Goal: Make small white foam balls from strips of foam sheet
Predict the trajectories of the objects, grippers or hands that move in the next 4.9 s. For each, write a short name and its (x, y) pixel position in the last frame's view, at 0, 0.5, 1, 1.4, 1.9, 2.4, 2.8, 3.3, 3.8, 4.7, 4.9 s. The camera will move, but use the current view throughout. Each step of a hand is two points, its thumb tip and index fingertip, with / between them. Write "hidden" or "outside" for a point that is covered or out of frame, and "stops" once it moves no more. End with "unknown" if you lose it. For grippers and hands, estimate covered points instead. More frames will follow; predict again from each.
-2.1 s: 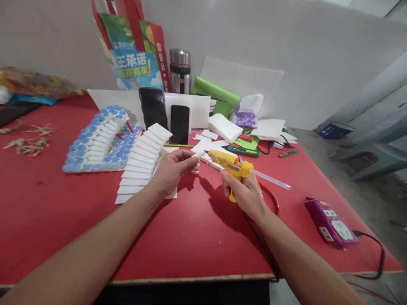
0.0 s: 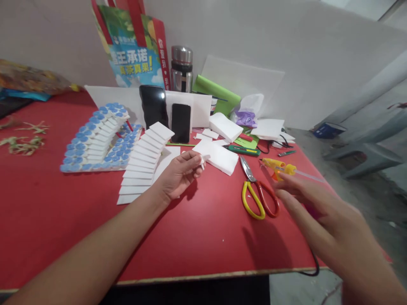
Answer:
small white foam ball: (204, 159) (202, 158) (202, 159) (202, 160) (202, 160) (201, 160) (200, 159) hidden hidden (197, 150) (195, 152)
left hand: (203, 159)/(199, 161) (208, 162)/(200, 160) (209, 163)/(200, 160) (210, 164)/(200, 161) (210, 165)/(199, 161) (209, 165)/(195, 162) (208, 160)/(196, 164) (205, 155)/(193, 163) (205, 155)/(190, 164) (201, 151)/(195, 156) (198, 149)/(194, 155)
right hand: (280, 197)/(274, 180) (210, 168)/(201, 158) (214, 167)/(204, 159) (215, 170)/(201, 161) (215, 171)/(201, 158) (212, 173)/(201, 156) (207, 174)/(199, 157) (198, 178)/(196, 154) (199, 177)/(195, 153) (199, 176)/(193, 155) (199, 178)/(190, 157)

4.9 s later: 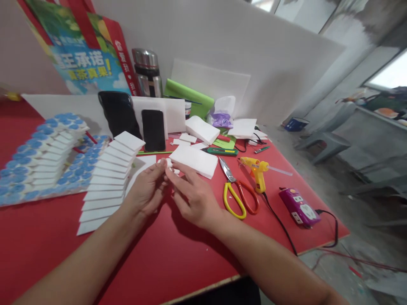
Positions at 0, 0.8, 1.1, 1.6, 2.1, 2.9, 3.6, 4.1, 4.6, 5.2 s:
small white foam ball: (168, 163) (133, 147) (56, 134) (82, 188) (83, 190) (86, 194) (172, 172) (175, 174) (177, 178) (178, 165)
left hand: (170, 159)/(168, 166) (137, 138)/(138, 149) (53, 127)/(57, 135) (84, 184)/(87, 173) unknown
right hand: (176, 189)/(163, 169) (183, 176)/(184, 182) (176, 181)/(176, 188) (157, 191)/(162, 192) (157, 196)/(165, 201) (167, 188)/(171, 198) (175, 176)/(175, 175) (180, 174)/(176, 177) (180, 176)/(179, 179) (252, 180)/(258, 182)

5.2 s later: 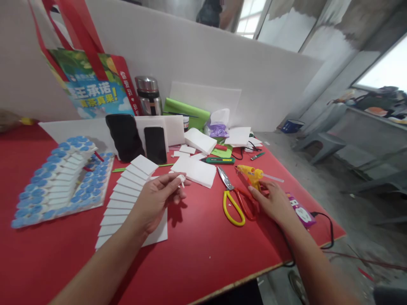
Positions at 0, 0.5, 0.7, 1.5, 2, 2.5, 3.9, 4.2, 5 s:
yellow hot glue gun: (252, 175) (260, 172) (223, 182) (211, 191) (210, 192) (211, 193) (254, 177) stops
left hand: (186, 178)/(187, 179) (185, 185)/(184, 188) (183, 185)/(183, 186) (184, 185)/(182, 186) (183, 184)/(181, 185) (184, 185)/(182, 188) (183, 186)/(184, 185) (182, 186)/(183, 188) (181, 185)/(181, 185)
right hand: (250, 187)/(256, 188) (248, 178)/(245, 181) (216, 184)/(214, 197) (203, 197)/(211, 214) (203, 198)/(214, 216) (202, 198)/(213, 216) (245, 178)/(251, 186) (253, 192)/(260, 190) (188, 190)/(176, 177)

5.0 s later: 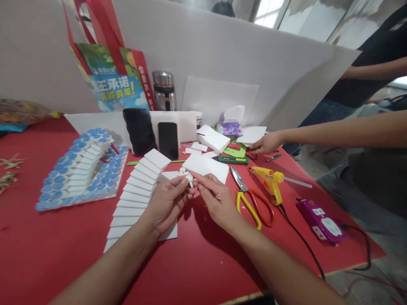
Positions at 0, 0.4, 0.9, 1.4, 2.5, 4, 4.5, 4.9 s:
small white foam ball: (189, 179) (190, 179) (190, 179) (190, 180) (194, 183) (197, 188) (194, 186) (199, 188)
left hand: (194, 180)/(193, 180) (194, 180)/(192, 178) (194, 180)/(193, 179) (194, 180)/(194, 181) (198, 184)/(195, 190) (202, 187)/(194, 195) (197, 184)/(190, 189) (202, 190)/(198, 185)
right hand: (200, 186)/(188, 172) (199, 187)/(188, 171) (198, 187)/(187, 171) (199, 189)/(186, 171) (196, 187)/(188, 183) (197, 195)/(198, 197) (212, 183)/(202, 185) (204, 177)/(201, 190)

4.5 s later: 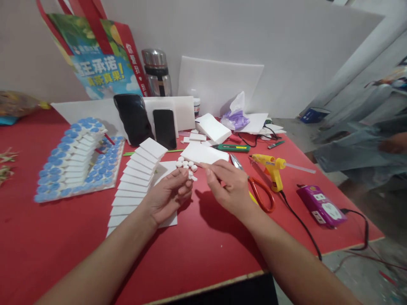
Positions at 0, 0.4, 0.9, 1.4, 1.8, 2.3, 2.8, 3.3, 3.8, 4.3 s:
small white foam ball: (191, 175) (196, 177) (190, 174) (191, 174) (192, 176) (201, 177) (199, 176) stops
left hand: (194, 173)/(187, 178) (200, 179)/(196, 173) (196, 175)/(189, 173) (198, 178)/(190, 173) (201, 180)/(192, 176) (192, 169)/(190, 171) (201, 181)/(196, 167) (199, 175)/(199, 168) (196, 170)/(194, 170) (199, 173)/(197, 173)
right hand: (209, 171)/(199, 174) (201, 165)/(199, 179) (192, 176)/(197, 189) (195, 176)/(194, 179) (194, 174)/(198, 184) (196, 173)/(204, 186) (195, 167)/(202, 183) (198, 163)/(200, 184) (202, 163)/(207, 176) (198, 171)/(202, 176)

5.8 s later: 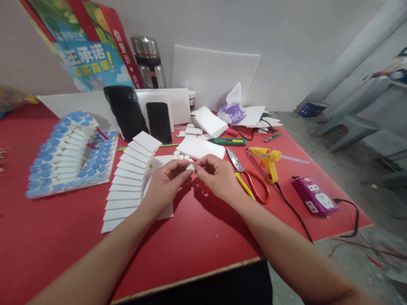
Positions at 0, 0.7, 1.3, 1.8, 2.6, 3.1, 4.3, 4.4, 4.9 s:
yellow hot glue gun: (268, 157) (268, 157) (268, 157) (267, 156) (224, 164) (222, 165) (223, 167) (223, 166) hidden
small white foam ball: (191, 168) (191, 169) (191, 167) (191, 167) (185, 163) stops
left hand: (196, 169)/(194, 165) (196, 170)/(195, 165) (195, 168)/(193, 167) (191, 167)/(192, 163) (189, 164)/(184, 161) stops
right hand: (195, 168)/(197, 172) (196, 168)/(197, 171) (220, 181)/(230, 192) (257, 165)/(265, 171) (214, 171)/(219, 189) (212, 172)/(223, 192) stops

